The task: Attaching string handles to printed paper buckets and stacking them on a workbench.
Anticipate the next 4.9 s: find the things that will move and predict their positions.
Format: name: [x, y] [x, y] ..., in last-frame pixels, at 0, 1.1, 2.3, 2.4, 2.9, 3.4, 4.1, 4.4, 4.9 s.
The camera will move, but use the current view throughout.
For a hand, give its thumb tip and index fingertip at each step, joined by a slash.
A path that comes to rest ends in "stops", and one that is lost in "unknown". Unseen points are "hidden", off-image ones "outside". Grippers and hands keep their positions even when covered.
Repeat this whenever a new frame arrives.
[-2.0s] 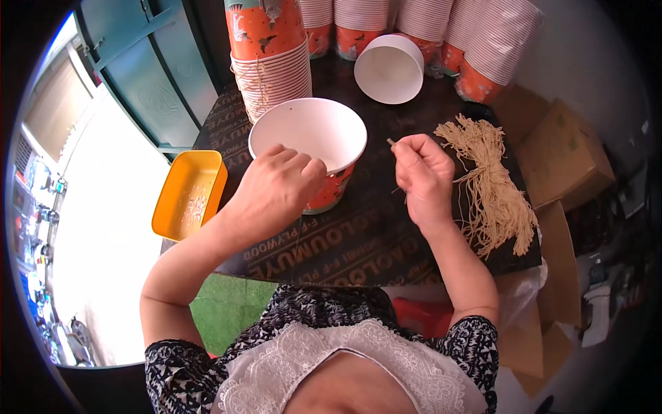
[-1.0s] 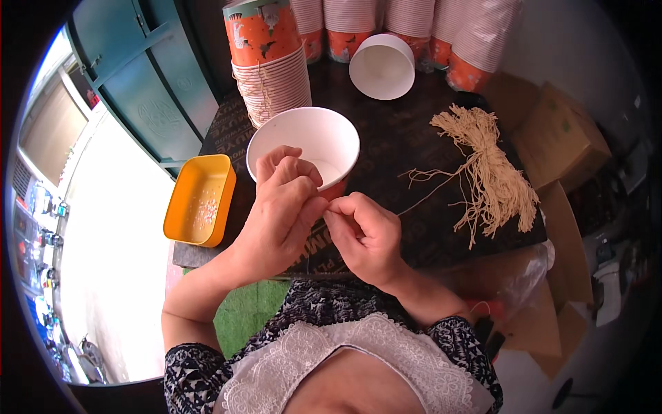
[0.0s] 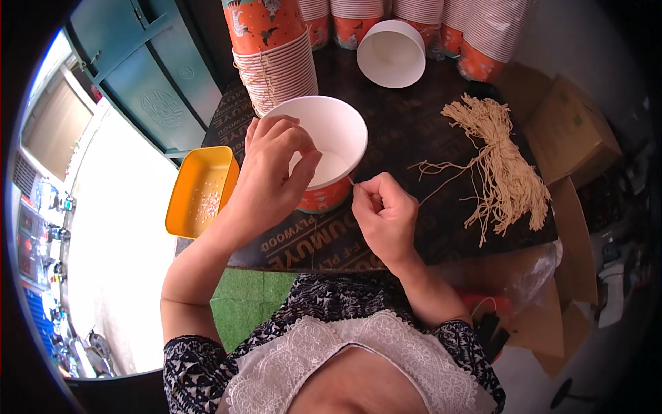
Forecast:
orange printed paper bucket: [318, 148] [308, 144] [343, 105] [343, 104] [339, 106] stops
beige handle string: [423, 202] [424, 202] [408, 194] [409, 195] [373, 151] [370, 148] [404, 189] [369, 147] [362, 157]
left hand: [313, 157]/[309, 152] [334, 172]/[335, 170] [354, 147]/[351, 145] [352, 145]/[350, 143] [358, 140]/[357, 145] [358, 136]/[358, 145] [363, 146]/[361, 146] stops
right hand: [356, 192]/[366, 199] [354, 180]/[362, 164] [377, 152]/[376, 149] [375, 153]/[375, 149] [370, 155]/[372, 150] [375, 149]/[378, 144] [371, 138]/[368, 148] [369, 135]/[364, 143] [368, 141]/[363, 131]

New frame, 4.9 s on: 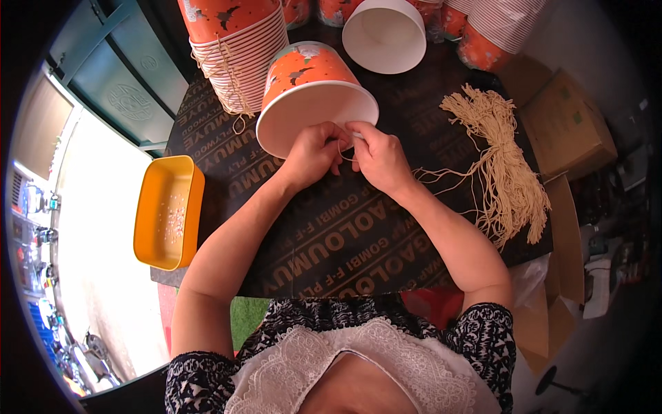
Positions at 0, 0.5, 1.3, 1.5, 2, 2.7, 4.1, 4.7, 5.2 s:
left hand: [346, 141]/[346, 144] [348, 142]/[346, 144] [347, 140]/[345, 141] [347, 138]/[345, 139] [344, 139]/[341, 135] [342, 140]/[336, 138] [338, 150]/[338, 143] [333, 142]/[336, 135] [337, 141]/[333, 136]
right hand: [355, 139]/[349, 126] [352, 135]/[351, 136] [353, 135]/[354, 134] [355, 137]/[357, 135] [357, 141]/[358, 135] [354, 138]/[356, 137] [354, 137]/[349, 131] stops

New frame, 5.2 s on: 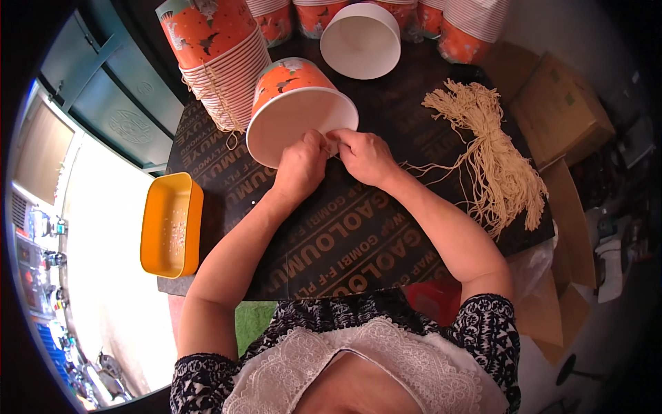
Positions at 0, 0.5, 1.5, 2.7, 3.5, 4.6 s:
orange printed paper bucket: [300, 110] [298, 110] [294, 113] [294, 122] [283, 123] [286, 120]
beige handle string: [333, 153] [333, 153] [334, 159] [338, 163] [344, 145] [335, 155]
left hand: [323, 148]/[319, 144] [323, 151]/[321, 147] [313, 147]/[313, 143] [329, 154]/[326, 160] [323, 145]/[323, 153] [318, 142]/[318, 149]
right hand: [339, 142]/[332, 135] [335, 147]/[335, 144] [345, 163]/[346, 158] [347, 162]/[346, 159] [353, 146]/[359, 141] [341, 156]/[340, 154]

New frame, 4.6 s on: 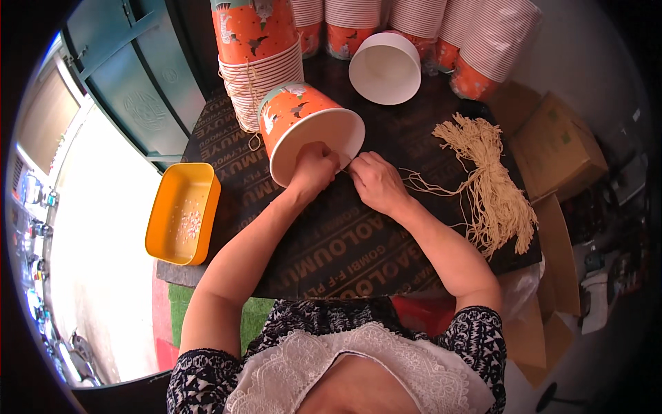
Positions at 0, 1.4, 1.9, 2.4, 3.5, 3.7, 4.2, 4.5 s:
left hand: [336, 157]/[334, 163] [345, 154]/[340, 152] [340, 160]/[340, 159] [339, 163]/[340, 163] [344, 168]/[345, 165] [344, 168]/[346, 166] [336, 164]/[337, 164] [337, 162]/[337, 161]
right hand: [356, 173]/[355, 170] [357, 165]/[361, 160] [354, 163]/[355, 161] [353, 165]/[353, 162] [352, 159]/[356, 158] [353, 161]/[359, 159] [355, 161]/[358, 160] [358, 163]/[357, 157]

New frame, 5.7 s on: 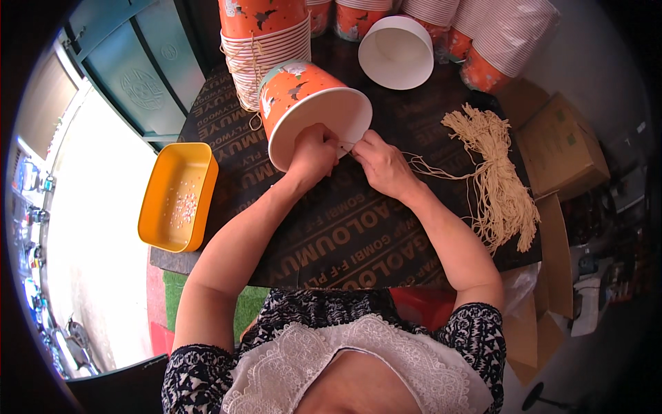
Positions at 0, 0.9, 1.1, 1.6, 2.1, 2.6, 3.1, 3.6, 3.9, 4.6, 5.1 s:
left hand: [336, 140]/[337, 146] [344, 157]/[345, 157] [348, 157]/[346, 157] [353, 156]/[348, 158] [349, 155]/[347, 158] [349, 153]/[347, 156] [346, 152]/[345, 154] [343, 159]/[347, 152] [344, 159]/[347, 155] [345, 157]/[344, 158] [342, 158]/[338, 157]
right hand: [360, 156]/[359, 152] [360, 150]/[364, 145] [361, 151]/[366, 147] [361, 153]/[360, 149] [356, 160]/[362, 160] [359, 155]/[357, 152] [357, 152]/[356, 151] [357, 151]/[356, 150] [358, 151]/[357, 151] [360, 153]/[361, 151] [370, 158]/[375, 160]

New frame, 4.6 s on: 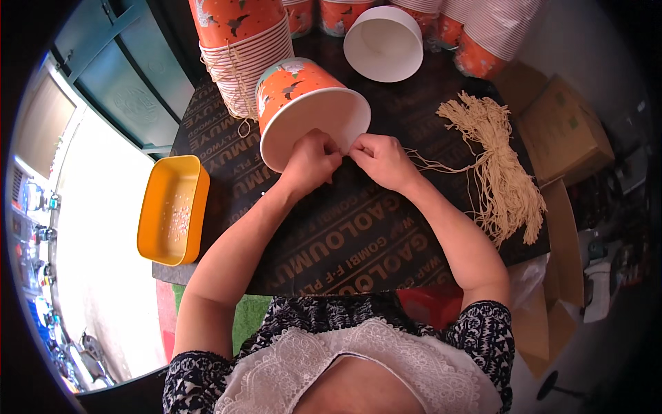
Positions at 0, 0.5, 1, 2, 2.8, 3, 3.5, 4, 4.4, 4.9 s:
orange printed paper bucket: [310, 113] [310, 112] [310, 112] [317, 112] [295, 168] [287, 193] [274, 180] [272, 144] [295, 152] [298, 174]
beige handle string: [348, 154] [354, 156] [357, 158] [416, 156] [367, 173] [417, 180] [426, 181] [437, 172] [389, 214] [383, 197]
left hand: [338, 157]/[337, 158] [334, 158]/[331, 157] [332, 156]/[325, 159] [340, 165]/[338, 164] [265, 164]/[269, 92] [256, 170]/[279, 101] [222, 152]/[253, 113] [219, 139]/[210, 99] [240, 164]/[225, 140] [329, 258]/[321, 248]
right hand: [353, 151]/[354, 150] [363, 156]/[369, 157] [370, 161]/[373, 163] [363, 142]/[364, 156] [361, 158]/[368, 160] [359, 165]/[374, 175] [392, 160]/[399, 174] [454, 187]/[441, 200] [405, 228]/[381, 241] [395, 210]/[365, 214]

